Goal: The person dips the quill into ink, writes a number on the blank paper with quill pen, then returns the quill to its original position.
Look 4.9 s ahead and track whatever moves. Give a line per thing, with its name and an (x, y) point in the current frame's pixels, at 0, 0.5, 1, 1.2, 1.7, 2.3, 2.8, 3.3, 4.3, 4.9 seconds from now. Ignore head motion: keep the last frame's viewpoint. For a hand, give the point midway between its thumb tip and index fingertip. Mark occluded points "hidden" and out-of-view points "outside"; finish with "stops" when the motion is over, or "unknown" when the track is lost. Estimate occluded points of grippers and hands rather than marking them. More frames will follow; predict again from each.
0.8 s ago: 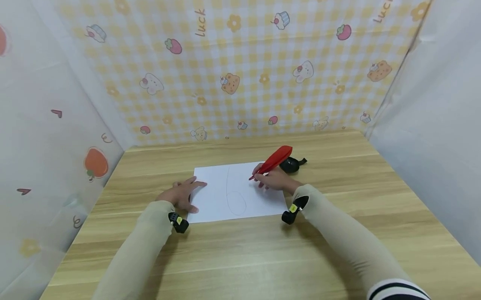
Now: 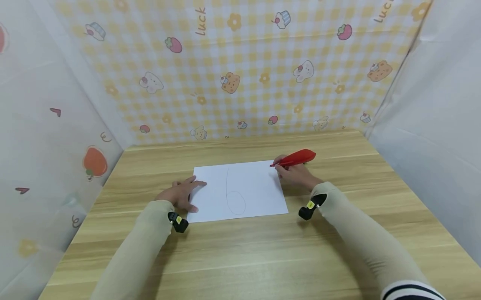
red feather quill pen: (294, 159) (307, 158) (315, 158) (315, 160) (314, 168) (311, 182) (315, 184) (313, 182) (312, 182) hidden
right hand: (272, 167) (286, 162) (296, 161) (299, 160) (304, 161) (305, 166) (304, 167) stops

